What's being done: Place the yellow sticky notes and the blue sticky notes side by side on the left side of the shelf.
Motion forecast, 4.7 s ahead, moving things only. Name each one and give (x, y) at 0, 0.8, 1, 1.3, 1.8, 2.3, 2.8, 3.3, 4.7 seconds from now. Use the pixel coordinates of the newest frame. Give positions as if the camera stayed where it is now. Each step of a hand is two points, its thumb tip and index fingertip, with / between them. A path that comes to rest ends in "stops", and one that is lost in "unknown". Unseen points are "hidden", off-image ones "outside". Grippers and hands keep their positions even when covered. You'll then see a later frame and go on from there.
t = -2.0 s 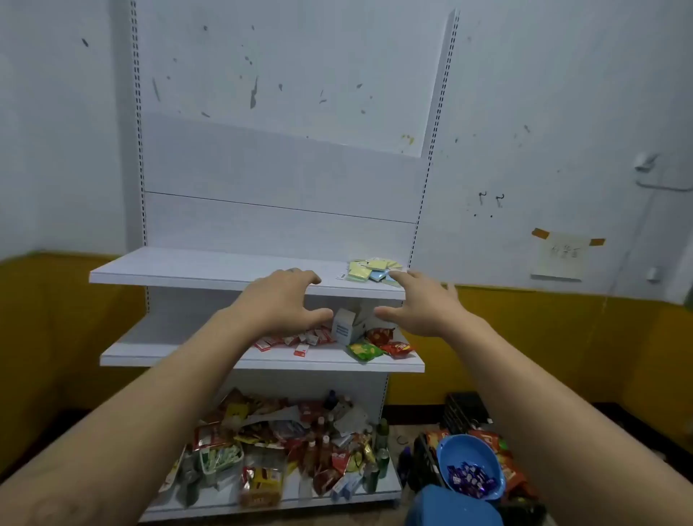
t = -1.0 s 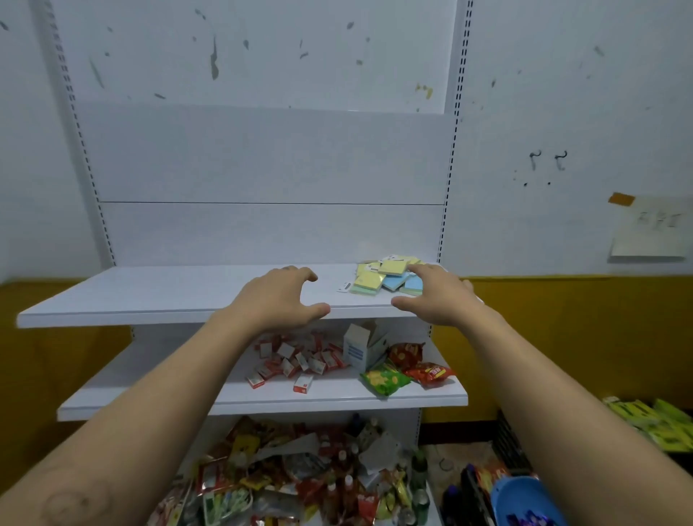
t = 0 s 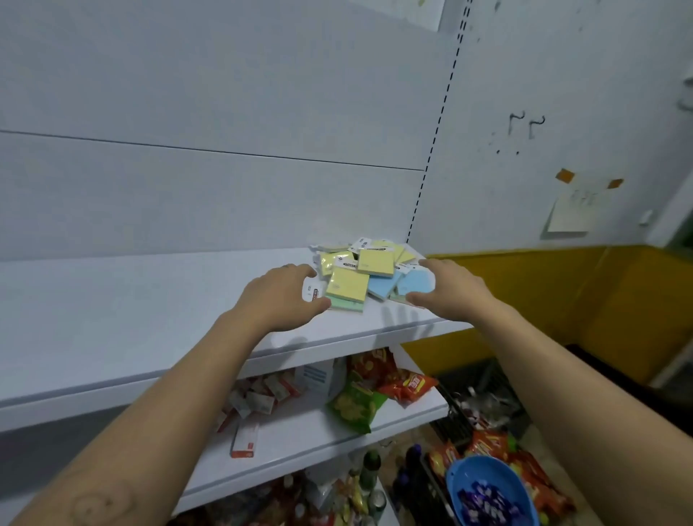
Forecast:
yellow sticky note pack: (348, 283) (355, 279) (353, 279) (349, 279) (344, 264) (373, 200) (297, 170) (58, 143) outside
blue sticky note pack: (416, 281) (410, 281) (413, 280) (417, 279) (432, 277) (435, 209) (362, 183) (190, 158) outside
left hand: (331, 295)/(316, 267) (363, 290)/(338, 266) (361, 292)/(334, 263) (349, 278)/(327, 264) (336, 262)/(327, 261) (353, 211)/(349, 201) (276, 187)/(265, 179) (28, 167)/(6, 160) outside
right hand: (405, 292)/(419, 257) (400, 285)/(422, 276) (403, 284)/(425, 282) (405, 284)/(428, 285) (433, 281)/(444, 281) (435, 225)/(442, 219) (361, 202)/(366, 192) (202, 185)/(206, 174) outside

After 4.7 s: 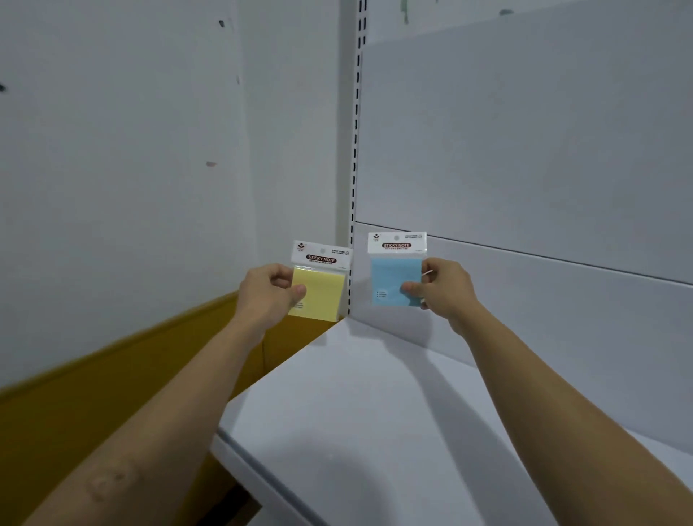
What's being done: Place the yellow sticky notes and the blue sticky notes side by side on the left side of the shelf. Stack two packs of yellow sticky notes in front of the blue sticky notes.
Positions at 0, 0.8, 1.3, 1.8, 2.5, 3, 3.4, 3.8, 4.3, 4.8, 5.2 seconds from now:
yellow sticky note pack: (318, 283) (373, 308) stops
blue sticky note pack: (396, 271) (415, 320) (417, 323) (416, 323) (412, 326) stops
left hand: (304, 289)/(300, 279) (358, 306)/(360, 306) (360, 303)/(354, 301) (361, 303)/(357, 304) (354, 295)/(344, 282) (402, 242)/(404, 213) (539, 267)/(560, 227) outside unknown
right hand: (405, 289)/(410, 280) (419, 336)/(419, 331) (421, 333)/(425, 338) (422, 334)/(426, 342) (425, 322)/(447, 330) (444, 243)/(488, 199) (602, 269)/outside outside unknown

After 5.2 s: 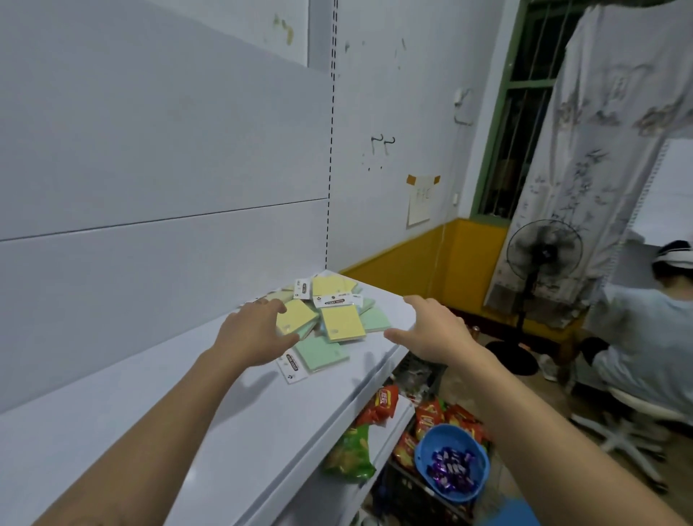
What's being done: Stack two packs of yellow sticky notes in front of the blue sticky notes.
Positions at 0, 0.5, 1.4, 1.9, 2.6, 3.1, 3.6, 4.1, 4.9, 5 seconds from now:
yellow sticky note pack: (296, 316) (296, 316) (299, 322) (291, 331) (291, 338) (283, 310) (184, 318) outside hidden hidden
yellow sticky note pack: (342, 320) (337, 316) (348, 294) (348, 303) (354, 303) (359, 284) (300, 272) (96, 344) hidden hidden
left hand: (300, 331)/(286, 305) (296, 318)/(289, 297) (314, 319)/(307, 324) (307, 328)/(271, 316) (295, 336)/(279, 327) (283, 312)/(278, 306) (176, 336)/(160, 329) outside unknown
right hand: (381, 328)/(403, 293) (333, 316)/(361, 296) (349, 301)/(356, 301) (347, 309)/(349, 307) (347, 311)/(351, 310) (348, 297)/(360, 296) (279, 289)/(290, 287) (81, 349)/(112, 342) unknown

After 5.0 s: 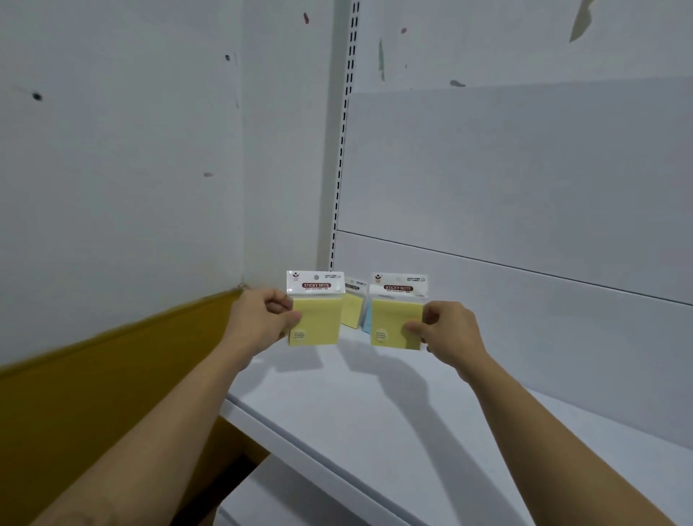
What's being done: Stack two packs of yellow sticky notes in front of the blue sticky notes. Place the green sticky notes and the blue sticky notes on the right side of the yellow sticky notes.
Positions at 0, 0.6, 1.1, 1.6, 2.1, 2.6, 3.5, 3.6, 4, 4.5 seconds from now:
yellow sticky note pack: (315, 310) (334, 306) (344, 305) (340, 304) (335, 301) hidden hidden hidden hidden hidden
yellow sticky note pack: (397, 313) (387, 303) (384, 288) (342, 302) (337, 300) (327, 295) (329, 295) (329, 295) (329, 295) hidden
left hand: (298, 317)/(292, 308) (320, 309)/(316, 303) (333, 305)/(331, 301) (332, 305)/(334, 298) (320, 315)/(330, 301) (315, 301)/(322, 285) (393, 285)/(403, 262) (407, 288)/(417, 262) (515, 342)/(523, 300) outside
right hand: (406, 325)/(419, 330) (391, 316)/(402, 323) (399, 302)/(401, 312) (359, 316)/(361, 321) (353, 317)/(361, 313) (348, 305)/(360, 305) (426, 297)/(465, 268) (444, 304)/(486, 275) (591, 356)/(660, 319) outside

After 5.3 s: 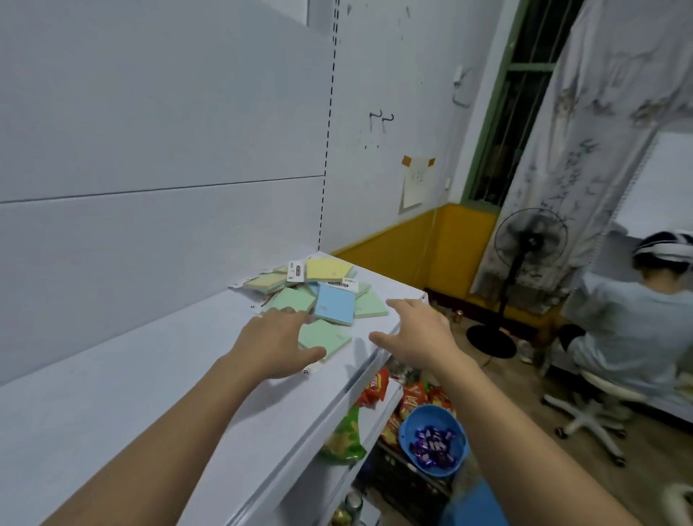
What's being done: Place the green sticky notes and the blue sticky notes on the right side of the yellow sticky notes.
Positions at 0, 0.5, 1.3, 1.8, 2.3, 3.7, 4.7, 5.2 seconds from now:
green sticky note pack: (322, 339) (322, 339) (308, 346) (291, 346) (278, 350) (63, 387) hidden hidden
blue sticky note pack: (336, 302) (336, 302) (337, 301) (337, 303) (333, 307) (213, 306) hidden hidden
left hand: (326, 345)/(315, 311) (347, 346)/(325, 319) (300, 358)/(321, 330) (320, 335)/(267, 335) (303, 342)/(250, 333) (68, 413)/(41, 413) unknown
right hand: (367, 328)/(386, 294) (363, 315)/(376, 294) (334, 299)/(354, 281) (335, 312)/(347, 267) (337, 310)/(337, 271) (222, 314)/(215, 294) outside unknown

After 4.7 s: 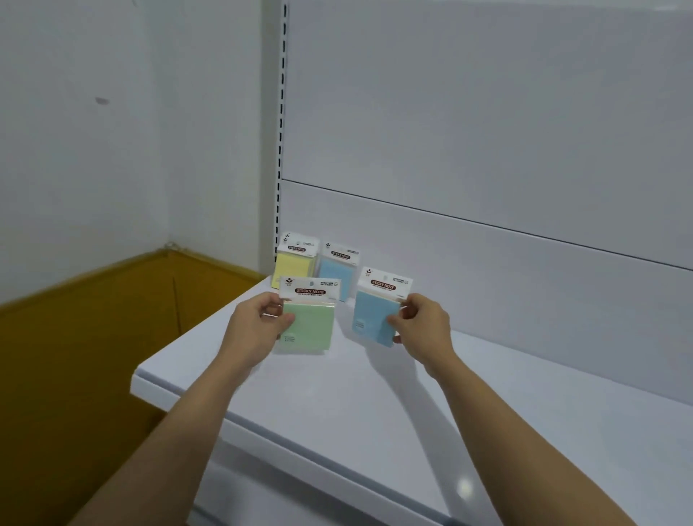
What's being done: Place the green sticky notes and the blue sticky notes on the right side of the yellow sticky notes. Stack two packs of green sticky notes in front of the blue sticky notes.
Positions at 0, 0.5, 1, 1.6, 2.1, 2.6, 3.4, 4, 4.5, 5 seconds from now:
green sticky note pack: (307, 317) (292, 309) (299, 294) (369, 296) (385, 295) (385, 293) (376, 287) (376, 287) hidden hidden
blue sticky note pack: (378, 309) (341, 273) (339, 271) (329, 264) (329, 264) (329, 264) (329, 264) hidden hidden hidden
left hand: (290, 316)/(289, 308) (280, 301)/(282, 295) (290, 286)/(293, 278) (346, 288)/(347, 273) (349, 313)/(350, 302) (347, 313)/(349, 299) (447, 300)/(454, 262) outside outside outside
right hand: (393, 320)/(392, 310) (350, 285)/(353, 277) (347, 280)/(355, 274) (374, 302)/(377, 299) (387, 298)/(391, 302) (377, 304)/(393, 307) (484, 305)/(529, 271) outside unknown

